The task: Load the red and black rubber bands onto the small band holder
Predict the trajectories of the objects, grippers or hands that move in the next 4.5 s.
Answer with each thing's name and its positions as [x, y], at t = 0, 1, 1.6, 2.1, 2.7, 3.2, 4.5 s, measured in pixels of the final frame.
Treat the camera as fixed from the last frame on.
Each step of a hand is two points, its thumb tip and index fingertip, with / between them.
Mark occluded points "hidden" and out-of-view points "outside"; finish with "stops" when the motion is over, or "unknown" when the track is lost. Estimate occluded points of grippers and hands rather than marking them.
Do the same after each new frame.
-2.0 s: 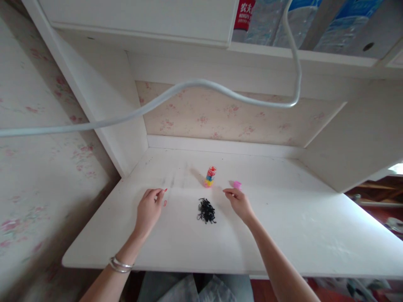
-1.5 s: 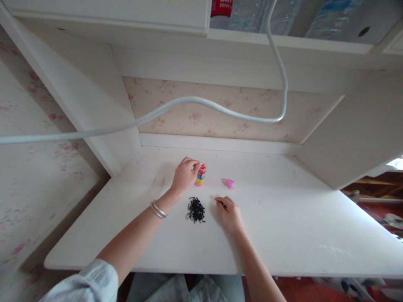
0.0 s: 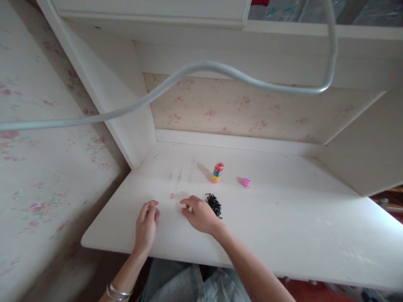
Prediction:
small red rubber band: [173, 196] [223, 161] hidden hidden hidden hidden hidden
small black rubber band: hidden hidden hidden hidden hidden [204, 211] [220, 163]
left hand: [155, 203]/[159, 204] [160, 203]/[164, 204] [162, 204]/[165, 206] [163, 204]/[166, 207] [166, 205]/[168, 208] [204, 214]/[205, 213] [220, 161]/[220, 162]
right hand: [186, 207]/[181, 203] [225, 160]/[224, 162] [219, 167]/[216, 160] [219, 166]/[215, 162] [224, 158]/[224, 156] [228, 196]/[226, 197] [226, 204]/[223, 205]

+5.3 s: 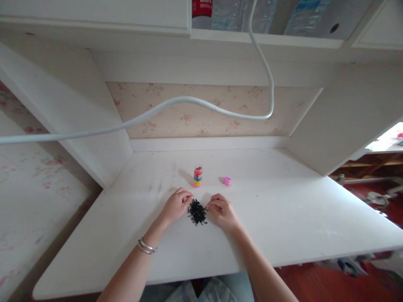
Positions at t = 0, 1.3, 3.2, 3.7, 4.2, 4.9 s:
small black rubber band: [205, 209] [198, 167] [198, 167] [198, 167] [201, 167] [200, 164]
left hand: [193, 196]/[195, 198] [189, 200]/[190, 201] [186, 203]/[189, 206] [185, 200]/[187, 202] [183, 194]/[185, 197] [184, 192]/[186, 195]
right hand: [208, 205]/[207, 208] [197, 166]/[196, 170] [197, 166]/[196, 172] [196, 162]/[196, 171] [202, 166]/[200, 169] [201, 165]/[198, 166]

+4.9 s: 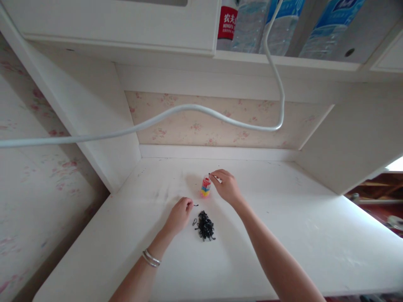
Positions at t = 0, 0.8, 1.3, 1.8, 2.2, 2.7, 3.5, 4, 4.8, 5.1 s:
small black rubber band: [196, 205] [195, 204] [206, 182] [208, 178] hidden hidden hidden hidden hidden hidden
small black rubber band: hidden hidden hidden hidden hidden [196, 223] [195, 220] [203, 180] hidden hidden
left hand: [192, 203]/[193, 206] [191, 202]/[193, 204] [203, 182]/[203, 183] [206, 176]/[207, 177] [199, 184]/[200, 185] [195, 230]/[197, 228] [191, 218]/[192, 221] [202, 181]/[202, 183] [201, 187]/[203, 188] [201, 228]/[203, 226]
right hand: [212, 176]/[208, 177] [218, 177]/[214, 176] [217, 201]/[213, 202] [218, 203]/[212, 203] [212, 213]/[208, 210] [210, 215]/[207, 216] [217, 223]/[213, 223] [221, 224]/[217, 226] [226, 219]/[223, 225] [226, 216]/[222, 219]

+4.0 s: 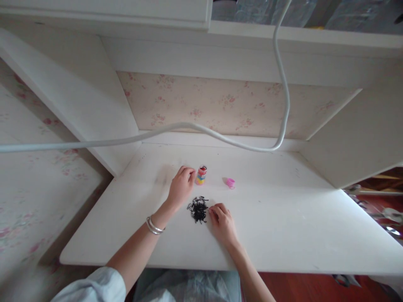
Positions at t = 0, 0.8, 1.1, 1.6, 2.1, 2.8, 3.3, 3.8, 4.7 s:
small black rubber band: hidden [210, 205] [210, 204] [210, 175] [201, 167] [201, 167] hidden hidden hidden
small black rubber band: hidden hidden hidden hidden hidden [190, 214] [189, 207] [201, 169] hidden
left hand: [195, 173]/[196, 174] [194, 179]/[197, 178] [193, 213]/[195, 211] [191, 222]/[194, 222] [191, 222]/[194, 222] [186, 218]/[190, 218] [187, 210]/[192, 209] [198, 170]/[201, 169] [192, 187]/[194, 187]
right hand: [212, 211]/[208, 212] [216, 207]/[214, 211] [217, 204]/[213, 206] [215, 178]/[211, 179] [203, 167]/[201, 169] [205, 167]/[202, 170] [212, 202]/[209, 198] [214, 207]/[212, 207] [215, 207]/[212, 205]

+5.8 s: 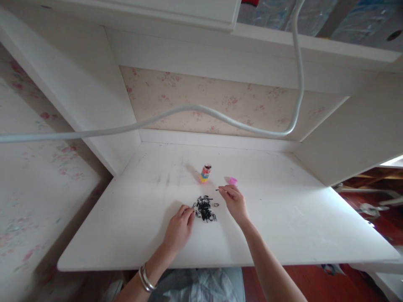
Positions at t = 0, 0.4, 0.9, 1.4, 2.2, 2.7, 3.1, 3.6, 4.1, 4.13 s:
small black rubber band: [217, 190] [207, 166] hidden hidden hidden hidden hidden hidden hidden hidden
small black rubber band: hidden hidden [191, 207] [190, 209] [196, 202] [207, 170] [210, 166] [210, 166] hidden hidden
left hand: [194, 213]/[198, 212] [190, 212]/[193, 211] [189, 210]/[191, 209] [188, 210]/[190, 209] [196, 202]/[196, 202] [207, 172]/[208, 173] [210, 164]/[210, 164] [208, 163]/[208, 164] [197, 183]/[197, 185] [196, 188]/[197, 189]
right hand: [221, 189]/[218, 189] [210, 165]/[207, 165] [209, 166]/[208, 172] [220, 166]/[216, 170] [222, 206]/[217, 205] [225, 205]/[220, 205] [226, 205]/[220, 204] [226, 204]/[221, 205] [227, 194]/[222, 195] [226, 191]/[222, 192]

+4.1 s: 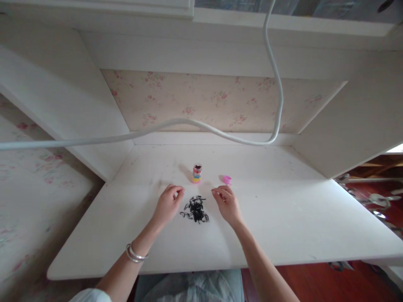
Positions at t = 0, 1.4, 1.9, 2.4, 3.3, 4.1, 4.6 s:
small black rubber band: hidden [181, 211] [183, 189] [200, 166] [199, 167] hidden hidden
small black rubber band: hidden hidden hidden [204, 199] [212, 184] [196, 166] [196, 167]
left hand: [183, 190]/[185, 191] [177, 214]/[181, 212] [182, 191]/[184, 191] [199, 167]/[201, 163] [185, 175]/[188, 172] [181, 214]/[183, 213] [182, 215]/[186, 210]
right hand: [215, 191]/[212, 192] [204, 164]/[202, 166] [215, 202]/[213, 204] [208, 203]/[205, 196] [215, 186]/[213, 187] [199, 165]/[196, 167] [200, 162]/[197, 162]

